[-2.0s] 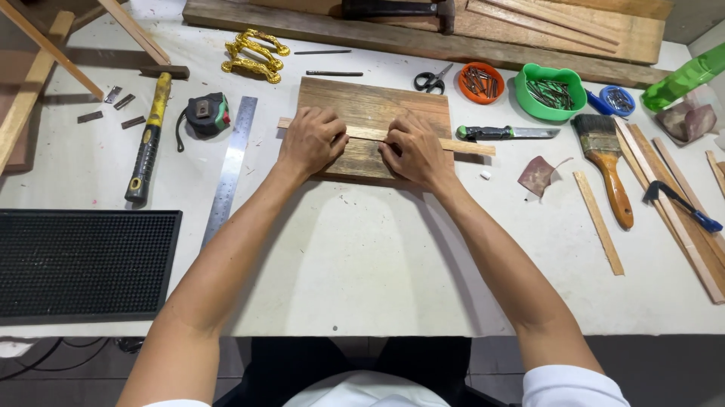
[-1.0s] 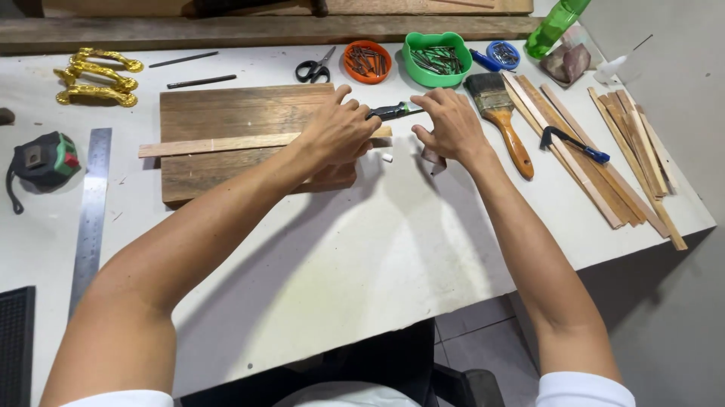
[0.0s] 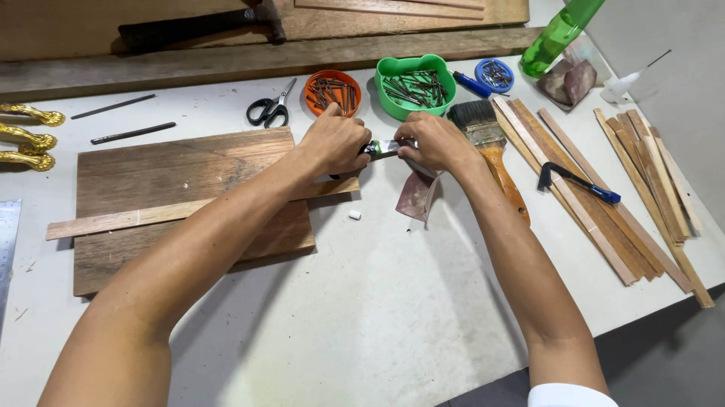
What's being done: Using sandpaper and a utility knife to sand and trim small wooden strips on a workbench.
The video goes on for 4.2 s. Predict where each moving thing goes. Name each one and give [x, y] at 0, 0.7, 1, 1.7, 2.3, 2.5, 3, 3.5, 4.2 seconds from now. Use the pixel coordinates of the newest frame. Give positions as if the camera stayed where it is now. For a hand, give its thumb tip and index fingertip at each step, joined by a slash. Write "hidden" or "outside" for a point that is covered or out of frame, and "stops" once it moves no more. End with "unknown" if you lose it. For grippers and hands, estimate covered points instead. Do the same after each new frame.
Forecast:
long thin wooden strip: [205, 208] [205, 208] [205, 208] [205, 208] [224, 212] [233, 196] [224, 214] [239, 208] [237, 212]
utility knife with black and green handle: [377, 148] [347, 153] [264, 178] outside [8, 267] [9, 272] [34, 265] [40, 254] [70, 246]
left hand: [365, 163]/[353, 148] [341, 170]/[326, 146] [257, 199]/[256, 169] outside outside/[4, 255] [8, 291]/[13, 258] [34, 278]/[2, 240] [36, 276]/[10, 236] [63, 255]/[57, 231]
right hand: [401, 156]/[399, 140] [370, 163]/[377, 150] [290, 184]/[294, 170] [57, 240]/[59, 228] [58, 252]/[49, 231] [74, 230]/[81, 224] [46, 244]/[51, 232] [61, 232]/[70, 222] [61, 237]/[71, 228]

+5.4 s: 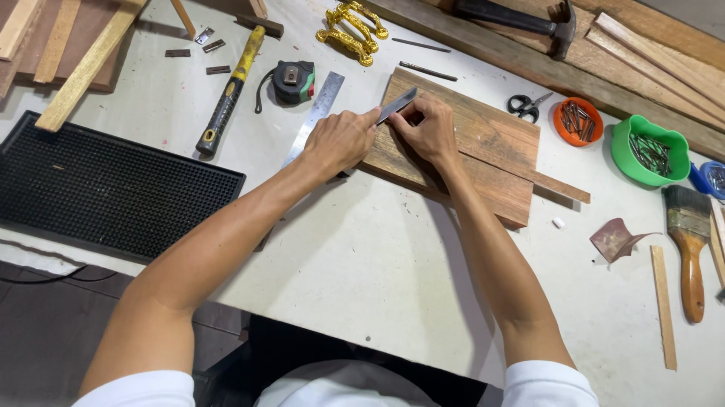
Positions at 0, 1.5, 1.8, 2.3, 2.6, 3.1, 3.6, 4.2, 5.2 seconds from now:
left hand: [372, 128]/[377, 111] [373, 122]/[374, 119] [373, 126]/[372, 125] [375, 123]/[375, 118] [372, 134]/[371, 124] [373, 128]/[371, 124] [371, 125]/[369, 116] [372, 126]/[367, 125] [364, 128]/[363, 129]

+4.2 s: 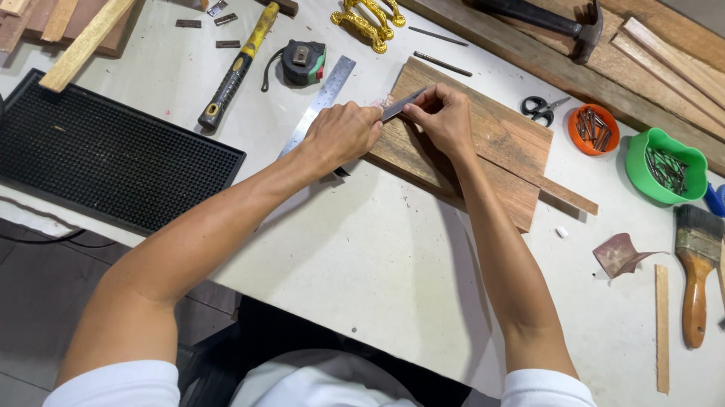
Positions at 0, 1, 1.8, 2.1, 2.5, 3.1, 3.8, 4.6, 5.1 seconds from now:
utility knife with black and green handle: [375, 123] [366, 125] [367, 126] [373, 118] [373, 108] [380, 124] [379, 118] [374, 111] [365, 128]
left hand: [378, 124]/[373, 122] [369, 126]/[368, 126] [370, 127]/[366, 129] [376, 121]/[373, 119] [377, 108]/[374, 100] [380, 130]/[377, 90] [379, 127]/[381, 92] [380, 117]/[372, 101] [366, 134]/[364, 115]
right hand: [408, 108]/[416, 105] [400, 112]/[415, 110] [400, 113]/[415, 109] [405, 107]/[414, 110] [395, 115]/[398, 107] [409, 112]/[409, 108] [405, 109]/[414, 111] [407, 112]/[414, 112] [393, 112]/[400, 98]

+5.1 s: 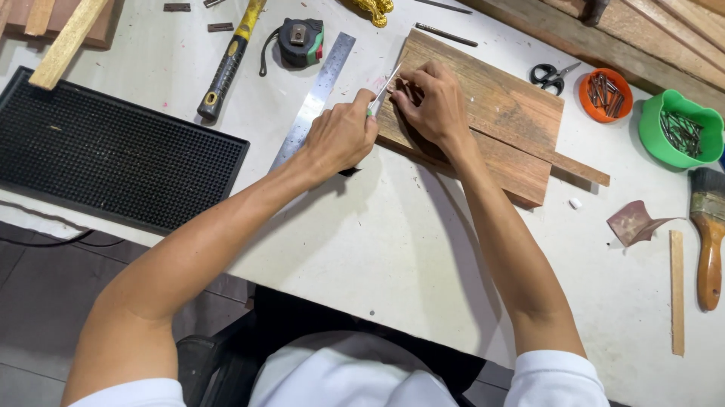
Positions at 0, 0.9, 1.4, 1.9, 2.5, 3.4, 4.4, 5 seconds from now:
long thin wooden strip: [496, 136] [500, 147] [509, 150] [507, 150] [499, 148] [498, 145] [500, 143] [498, 151]
utility knife with black and green handle: [369, 113] [385, 96] [392, 98] [384, 115] [380, 107] [374, 101] [386, 93] [392, 110]
left hand: [370, 119]/[367, 99] [387, 98]/[383, 90] [395, 101]/[388, 89] [382, 121]/[380, 101] [382, 107]/[383, 94] [377, 105]/[378, 90] [389, 100]/[382, 94] [390, 116]/[390, 98]
right hand: [397, 94]/[404, 79] [396, 101]/[399, 91] [398, 103]/[403, 94] [406, 103]/[414, 100] [402, 93]/[408, 96] [409, 96]/[410, 91] [412, 90]/[414, 86] [439, 121]/[438, 94]

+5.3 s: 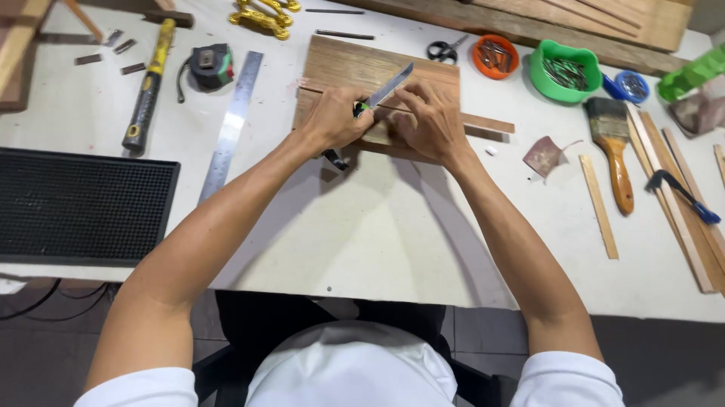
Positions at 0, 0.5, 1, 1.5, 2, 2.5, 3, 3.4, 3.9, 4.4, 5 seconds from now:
long thin wooden strip: [406, 106] [406, 106] [406, 106] [406, 106] [419, 109] [416, 107] [408, 117] [405, 116] [403, 115] [396, 116] [384, 109]
utility knife with black and green handle: [364, 109] [482, 144] [507, 155] [502, 158] [511, 163] stops
left hand: [367, 113]/[372, 104] [490, 148]/[483, 141] [512, 159]/[502, 152] [513, 149]/[498, 148] [448, 119]/[444, 114] [434, 111]/[432, 109] [429, 128]/[425, 124] [423, 117]/[420, 115] [407, 118]/[405, 106] [311, 98]/[318, 91] [281, 95]/[281, 88]
right hand: [403, 119]/[398, 94] [510, 154]/[515, 125] [523, 160]/[518, 146] [515, 160]/[515, 151] [473, 126]/[473, 117] [474, 121]/[476, 117] [467, 135]/[465, 131] [447, 125]/[448, 112] [436, 128]/[435, 117] [365, 114]/[364, 107] [350, 108]/[354, 101]

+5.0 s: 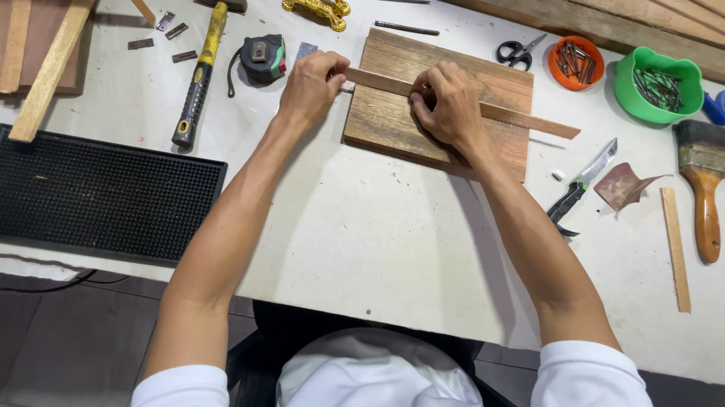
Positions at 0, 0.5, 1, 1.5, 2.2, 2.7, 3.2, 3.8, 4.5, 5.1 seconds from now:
long thin wooden strip: [453, 99] [453, 101] [454, 104] [459, 91] [480, 87] stops
reddish-brown sandpaper piece: [620, 187] [620, 187] [620, 187] [620, 187] [620, 187] [638, 158] [651, 150] [689, 120] [509, 75] [400, 87]
left hand: [344, 76]/[345, 67] [346, 79]/[349, 66] [379, 95]/[371, 86] [459, 117]/[452, 113] [599, 160]/[601, 137] [656, 148]/[644, 141] [643, 150]/[631, 147] [684, 128]/[689, 111] [498, 79]/[502, 72] [403, 77]/[410, 71]
right hand: [416, 96]/[422, 88] [413, 96]/[423, 92] [417, 96]/[421, 90] [486, 124]/[491, 101] [665, 157]/[662, 138] [661, 159]/[694, 111] [653, 162]/[669, 134] [695, 124]/[697, 119] [514, 74]/[521, 72] [417, 63]/[416, 60]

